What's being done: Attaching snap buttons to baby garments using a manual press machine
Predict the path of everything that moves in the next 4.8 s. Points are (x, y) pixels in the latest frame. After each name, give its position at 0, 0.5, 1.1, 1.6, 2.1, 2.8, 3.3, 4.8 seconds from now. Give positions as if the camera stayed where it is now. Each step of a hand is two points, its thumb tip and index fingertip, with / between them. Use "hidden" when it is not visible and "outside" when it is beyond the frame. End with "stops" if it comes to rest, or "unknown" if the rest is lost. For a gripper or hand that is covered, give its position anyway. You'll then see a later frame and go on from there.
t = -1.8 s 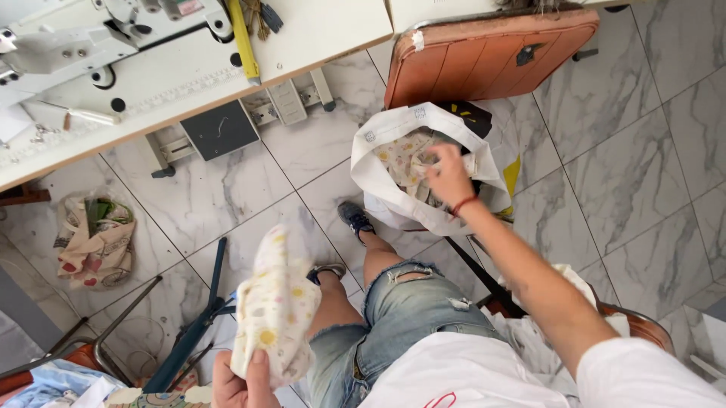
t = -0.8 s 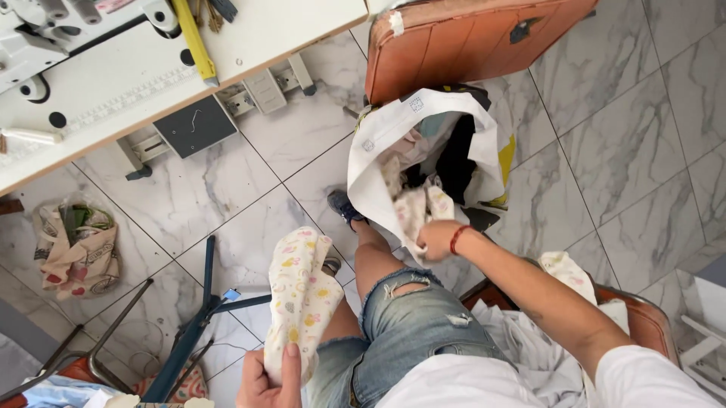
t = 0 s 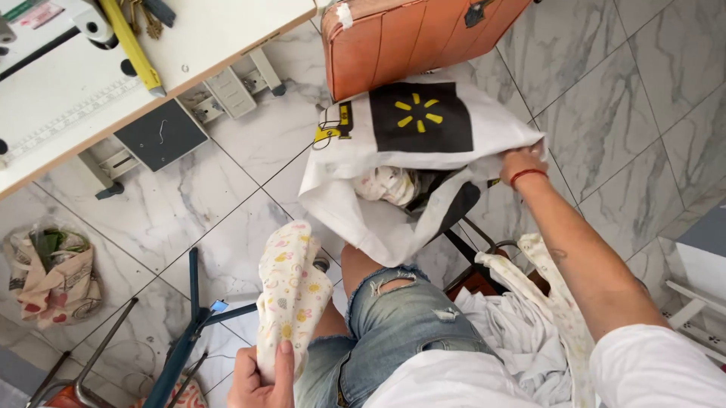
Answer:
white baby garment with yellow and pink print: (290, 295) (313, 280) (330, 269) (320, 289) (270, 356) outside outside outside
white tote bag with black and yellow logo: (414, 164) (418, 165) (419, 162) (393, 175) stops
crumpled white printed baby garment: hidden hidden (479, 196) (519, 156) (376, 186) stops
left hand: (284, 345)/(275, 376) (312, 328)/(297, 356) (331, 313)/(314, 338) (311, 342)/(301, 321) outside/(281, 370) outside outside outside
right hand: (507, 175)/(506, 156) (482, 204)/(483, 202) (476, 173)/(485, 173) (569, 158)/(571, 163) (442, 188)/(436, 164) outside outside outside

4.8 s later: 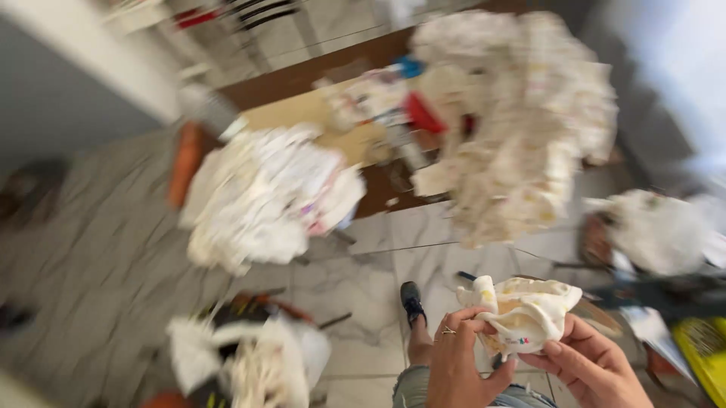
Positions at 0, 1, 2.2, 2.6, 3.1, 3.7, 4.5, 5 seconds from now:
white baby garment with yellow and pink print: (522, 313) (346, 369) (665, 362) (636, 311) (603, 282) (608, 271) (615, 281) (596, 277)
left hand: (510, 357)/(491, 329) outside (656, 349)/(661, 355) (633, 300)/(649, 315) (606, 291)/(608, 293) (613, 284)/(615, 288) (615, 289)/(616, 293) (611, 282)/(610, 288)
right hand: (549, 347)/(544, 340) (392, 325)/(390, 325) outside (707, 334)/(707, 343) (658, 301)/(652, 298) (665, 305)/(667, 297) outside (656, 295)/(663, 305)

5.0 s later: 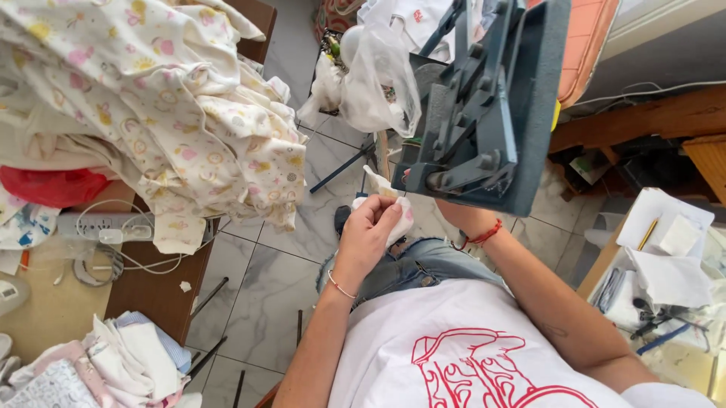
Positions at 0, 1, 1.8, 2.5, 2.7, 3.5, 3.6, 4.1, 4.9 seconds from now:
white baby garment with yellow and pink print: (389, 211) (394, 210) (375, 178) (391, 197) (336, 180) (416, 220) (420, 225) (407, 216) (430, 235)
left hand: (401, 204)/(405, 205) (398, 208)/(405, 211) (392, 171)/(391, 174) (386, 173)/(387, 177) (389, 176)/(388, 177) (404, 212)/(398, 216) (408, 206)/(404, 216) (404, 214)/(401, 233) (407, 222)/(419, 234)
right hand: (427, 168)/(437, 169) (416, 214)/(411, 200) (435, 182)/(424, 174) (450, 196)/(426, 185) (434, 193)/(416, 178) (420, 243)/(421, 239) (435, 246)/(436, 245) (491, 88)/(498, 94) (490, 77)/(496, 89)

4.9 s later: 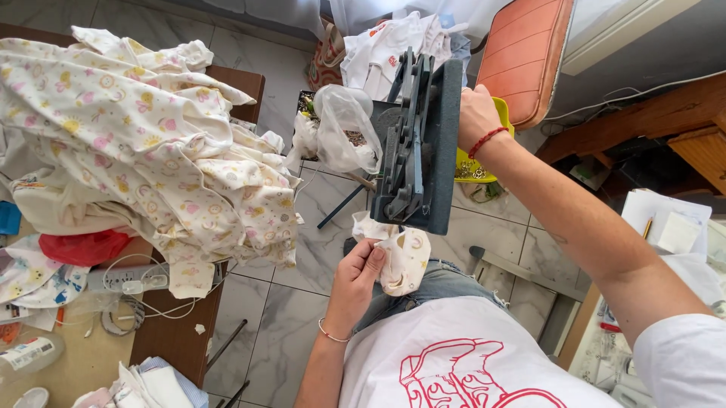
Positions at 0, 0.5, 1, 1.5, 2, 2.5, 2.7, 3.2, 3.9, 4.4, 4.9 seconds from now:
white baby garment with yellow and pink print: (398, 256) (392, 256) (392, 252) (394, 254) (393, 245) (390, 246) (389, 242) (390, 255) (376, 249) (385, 256) (392, 238)
left hand: (376, 247)/(389, 256) (377, 250)/(378, 269) (378, 248)/(380, 259) (376, 244)/(376, 258) (374, 240)/(372, 254) (370, 238)/(378, 247) (369, 238)/(376, 246) (375, 235)/(383, 242) (364, 231)/(373, 236) (375, 237)/(384, 242) (369, 208)/(371, 215)
right hand: (447, 110)/(453, 120) (443, 113)/(447, 120) (427, 187)/(435, 194) (406, 203)/(406, 205) (450, 167)/(448, 165) (465, 165)/(467, 162) (464, 165)/(466, 162) (467, 154)/(468, 144) (394, 193)/(393, 184) (398, 236)/(391, 233) (419, 213)/(397, 200)

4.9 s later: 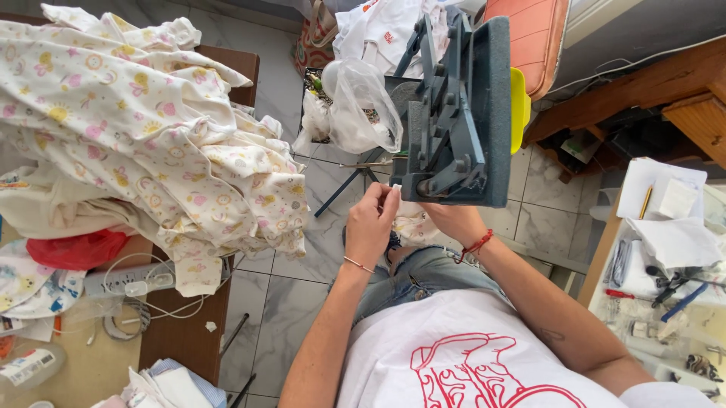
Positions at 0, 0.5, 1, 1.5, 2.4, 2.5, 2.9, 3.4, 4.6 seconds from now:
white baby garment with yellow and pink print: (415, 223) (402, 207) (412, 217) (395, 225) (461, 233) (462, 233) (462, 236) (437, 234) (424, 232)
left hand: (395, 193)/(395, 200) (395, 191)/(394, 200) (393, 189)/(390, 198) (417, 223)/(415, 225) (485, 249)/(480, 247) (488, 250)/(482, 249) (494, 262)/(464, 242) (472, 259)/(462, 246) (449, 261)/(438, 249)
right hand: (439, 196)/(415, 183) (427, 188)/(421, 170) (435, 200)/(427, 190) (422, 257)/(416, 255) (490, 247)/(491, 232) (490, 244)/(486, 233) (496, 238)/(489, 241) (466, 93)/(467, 99) (432, 191)/(427, 189)

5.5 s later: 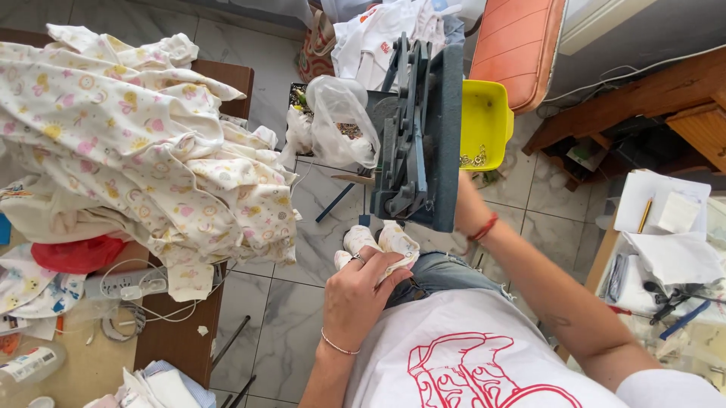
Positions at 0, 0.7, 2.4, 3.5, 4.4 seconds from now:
white baby garment with yellow and pink print: (383, 246) (375, 250) (432, 301) (458, 391) (459, 366)
left hand: (408, 272)/(396, 260) (398, 274)/(388, 263) (364, 269)/(367, 268) (307, 377)/(300, 376) (463, 337)/(461, 311)
right hand: (418, 181)/(426, 184) (390, 215)/(383, 203) (461, 271)/(465, 282) (652, 371)/(580, 359) (460, 323)/(497, 291)

